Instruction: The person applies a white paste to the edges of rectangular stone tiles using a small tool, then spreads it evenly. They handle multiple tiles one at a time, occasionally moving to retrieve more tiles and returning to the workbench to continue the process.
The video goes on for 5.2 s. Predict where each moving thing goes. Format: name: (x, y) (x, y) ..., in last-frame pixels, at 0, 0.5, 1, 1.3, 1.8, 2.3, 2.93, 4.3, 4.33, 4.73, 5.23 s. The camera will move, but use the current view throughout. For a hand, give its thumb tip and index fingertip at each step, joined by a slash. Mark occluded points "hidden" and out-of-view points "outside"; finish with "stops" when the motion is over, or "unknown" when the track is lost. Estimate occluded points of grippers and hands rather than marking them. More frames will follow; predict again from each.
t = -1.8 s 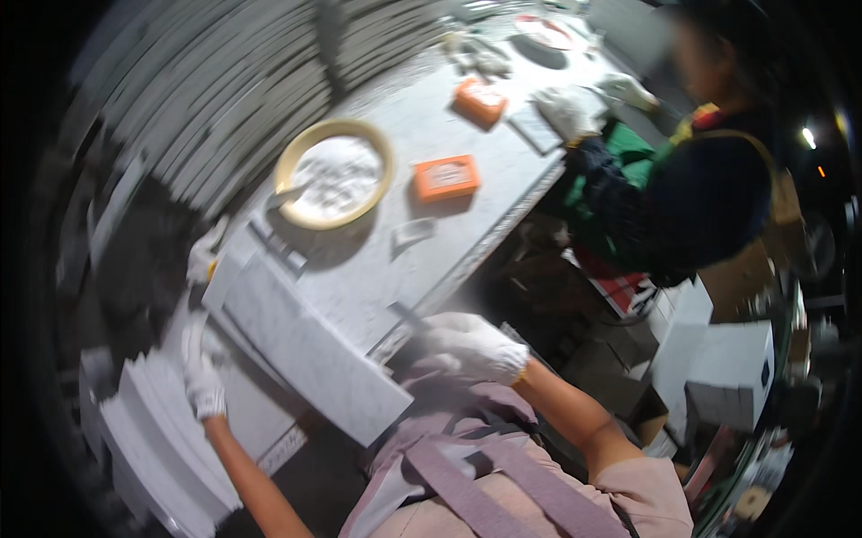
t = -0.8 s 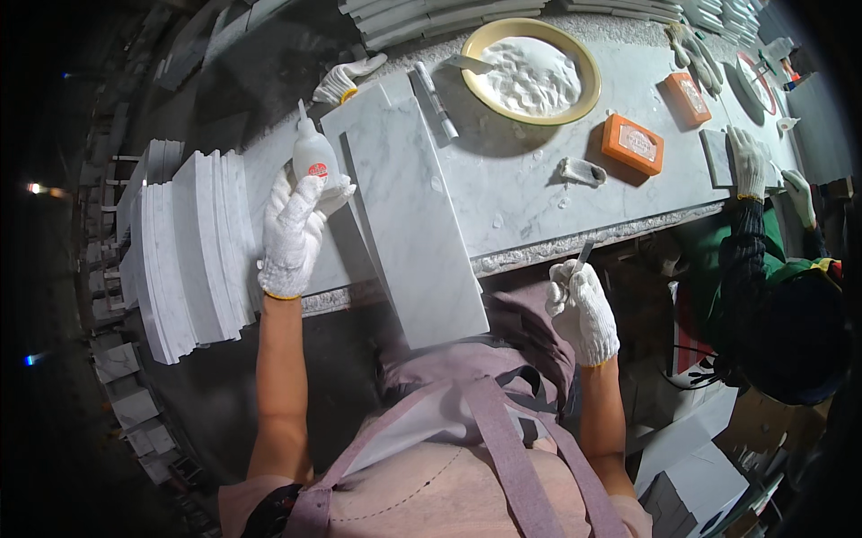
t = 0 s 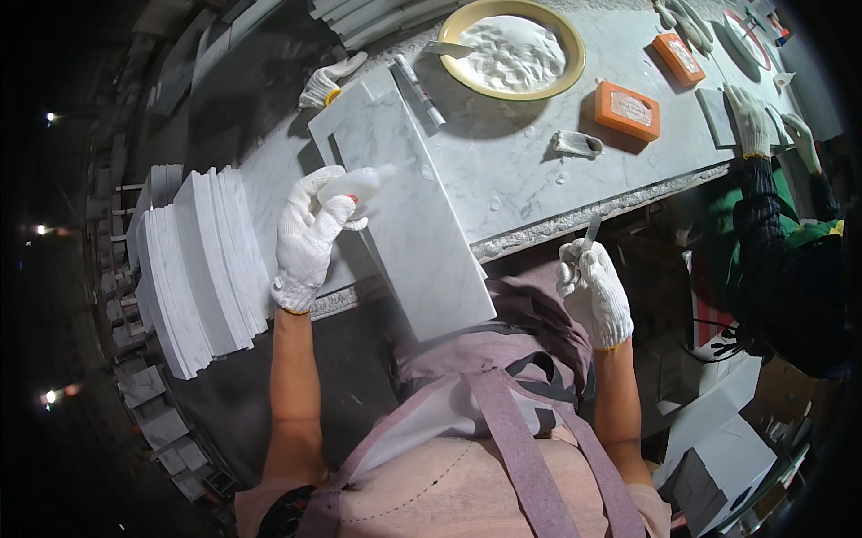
small translucent glue bottle: (352, 190) (366, 192) (369, 191) (370, 191) (372, 190) (372, 189) (373, 190) (312, 169) (313, 165) (333, 144) (343, 141)
flat metal scraper blade: (591, 233) (591, 230) (591, 231) (591, 231) (589, 231) (589, 229) (589, 230) (524, 87) (521, 83) (502, 74) (500, 118)
left hand: (343, 199)/(337, 172) (355, 201)/(347, 176) (356, 200)/(347, 172) (357, 200)/(347, 171) (361, 201)/(352, 174) (363, 201)/(354, 173) (366, 198)/(355, 169) (310, 183)/(327, 159) (310, 181)/(324, 156) (326, 161)/(341, 138) (334, 160)/(347, 137)
right hand: (587, 255)/(577, 247) (588, 254)/(576, 246) (587, 254)/(575, 246) (587, 255)/(575, 247) (586, 255)/(574, 247) (585, 253)/(574, 246) (585, 251)/(574, 243) (548, 100)/(546, 87) (542, 93)/(540, 82) (520, 78)/(518, 76) (528, 129)/(531, 118)

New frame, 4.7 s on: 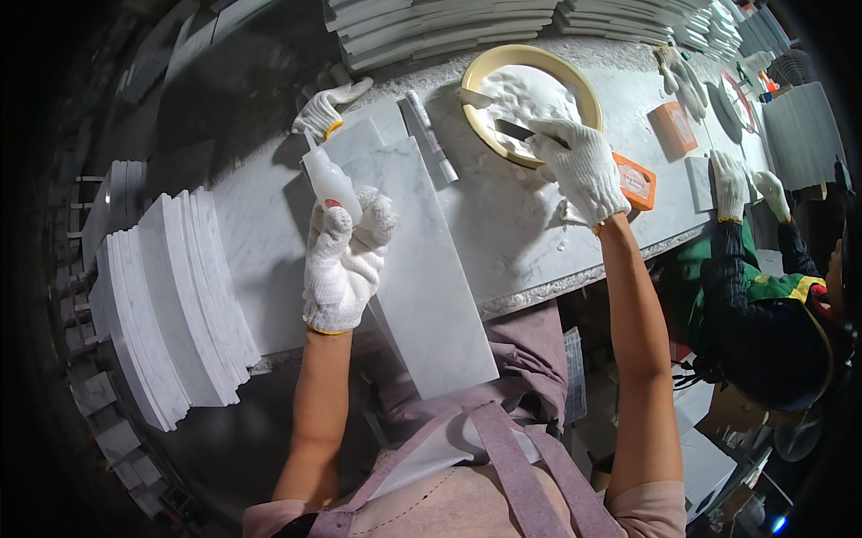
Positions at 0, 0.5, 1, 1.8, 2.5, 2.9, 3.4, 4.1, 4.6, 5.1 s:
small translucent glue bottle: (331, 186) (341, 183) (341, 181) (340, 180) (349, 215) (366, 231) (381, 230) (381, 228) (382, 228) (359, 230)
flat metal scraper blade: (519, 132) (516, 183) (483, 228) (462, 225) (509, 205) stops
left hand: (333, 214)/(345, 183) (341, 212)/(350, 181) (341, 209)/(349, 181) (343, 209)/(350, 182) (342, 235)/(336, 199) (361, 249)/(347, 214) (376, 245)/(355, 213) stops
right hand: (538, 141)/(532, 135) (547, 202)/(544, 185) (505, 253)/(504, 230) (486, 242)/(488, 222) (526, 232)/(529, 211) (532, 234)/(532, 211) stops

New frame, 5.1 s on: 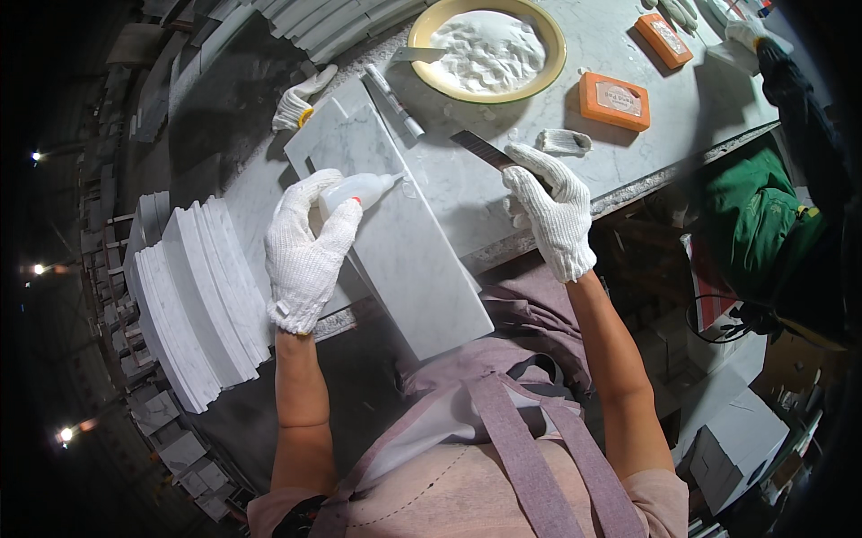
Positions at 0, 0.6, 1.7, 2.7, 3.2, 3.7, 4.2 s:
small translucent glue bottle: (335, 200) (310, 208) (276, 192) stops
flat metal scraper blade: (483, 151) (503, 148) (545, 244) (548, 241) (529, 115) (475, 76) (472, 145)
right hand: (509, 172)/(510, 151) (525, 175)/(526, 148) (539, 267)/(528, 254) (547, 267)/(538, 264) (556, 141)/(557, 108) (498, 76)/(497, 74) (504, 149)/(501, 135)

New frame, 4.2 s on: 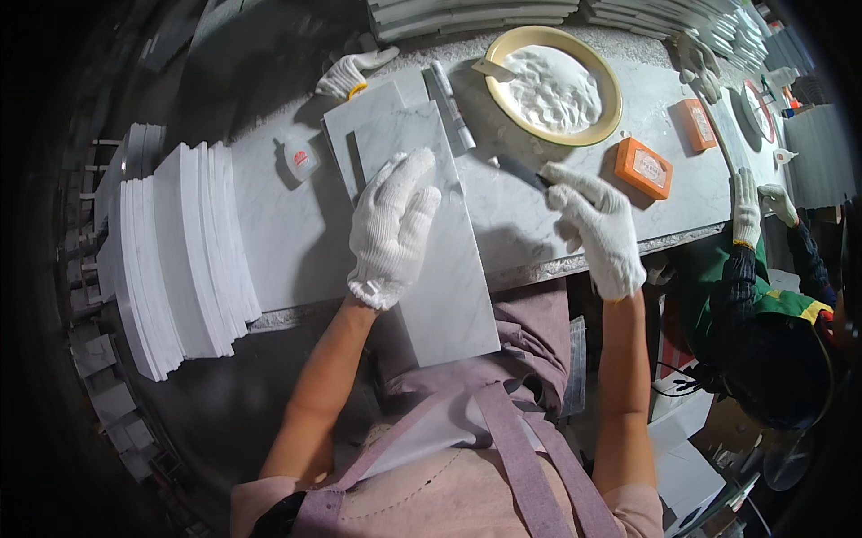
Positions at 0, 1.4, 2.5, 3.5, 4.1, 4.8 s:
flat metal scraper blade: (523, 174) (577, 221) (587, 200) (431, 170) (433, 175) (433, 189)
left hand: (427, 192)/(423, 159) (465, 220)/(459, 159) (476, 169)/(468, 114) (494, 334)/(512, 324) (491, 335)/(508, 326) (492, 334)/(502, 327)
right hand: (555, 187)/(548, 171) (582, 250)/(574, 219) (595, 232)/(580, 218) (475, 169)/(456, 153) (476, 187)/(463, 164) (478, 203)/(461, 183)

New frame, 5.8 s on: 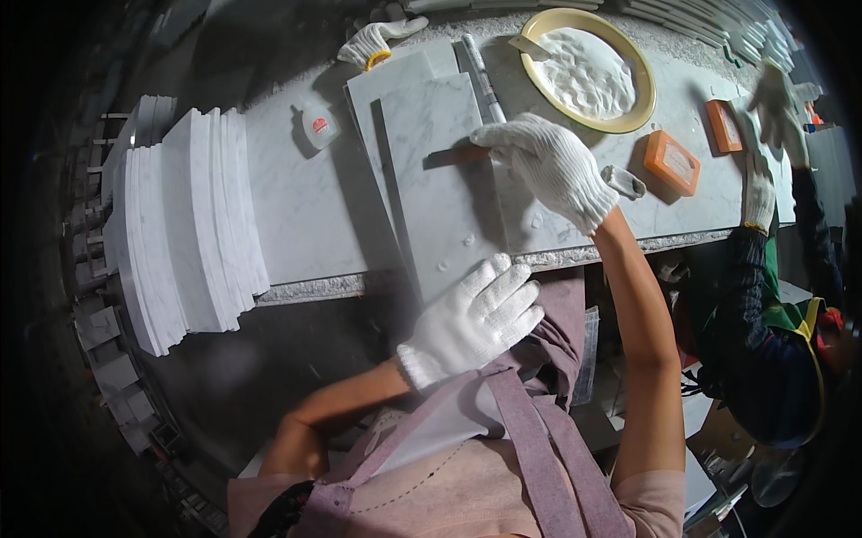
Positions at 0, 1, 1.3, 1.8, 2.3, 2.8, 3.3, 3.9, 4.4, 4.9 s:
flat metal scraper blade: (455, 157) (443, 130) (452, 146) (456, 158) (552, 202) (630, 248) (553, 139) (387, 113) (379, 126) (478, 133)
rectangular white marble tile: (444, 203) (444, 203) (444, 203) (444, 203) (444, 203) (444, 203) (440, 194) (415, 197) (414, 195) (389, 215)
left hand: (512, 319)/(526, 311) (518, 320)/(528, 312) (516, 320)/(525, 311) (515, 325)/(526, 309) (436, 89)/(435, 49) (517, 348)/(526, 314) (505, 321)/(521, 315) (485, 336)/(489, 335) (485, 338)/(484, 340) (460, 319)/(449, 305)
right hand: (506, 148)/(483, 134) (491, 132)/(472, 122) (498, 148)/(479, 136) (510, 159)/(489, 145) (633, 253)/(623, 221) (630, 252)/(619, 236) (567, 187)/(558, 159) (446, 132)/(416, 100) (440, 149)/(409, 113) (504, 193)/(482, 154)

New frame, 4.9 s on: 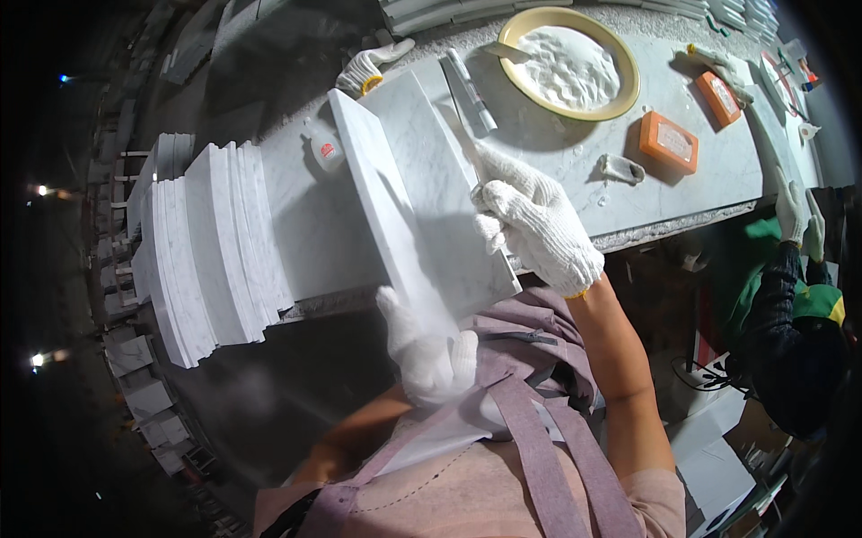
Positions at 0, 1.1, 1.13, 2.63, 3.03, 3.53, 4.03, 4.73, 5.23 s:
flat metal scraper blade: (462, 139) (343, 199) (343, 203) (637, 257) (639, 250) (561, 271) (533, 272) (539, 277) (558, 266)
rectangular white marble tile: (396, 226) (383, 235) (385, 236) (457, 217) (457, 217) (457, 217) (456, 208) (386, 247) (203, 260)
left hand: (469, 319)/(457, 306) (442, 341)/(395, 332) (439, 340)/(392, 332) (524, 371)/(550, 300) (489, 393)/(505, 371) (441, 318)/(438, 311) (449, 319)/(453, 320) (375, 328)/(384, 307) (202, 315)/(224, 295)
right hand: (490, 190)/(472, 158) (375, 233)/(360, 192) (377, 238)/(362, 198) (625, 285)/(618, 271) (624, 278)/(615, 264) (555, 302)/(541, 292) (532, 306)/(525, 295) (529, 320)/(517, 305) (550, 305)/(537, 301)

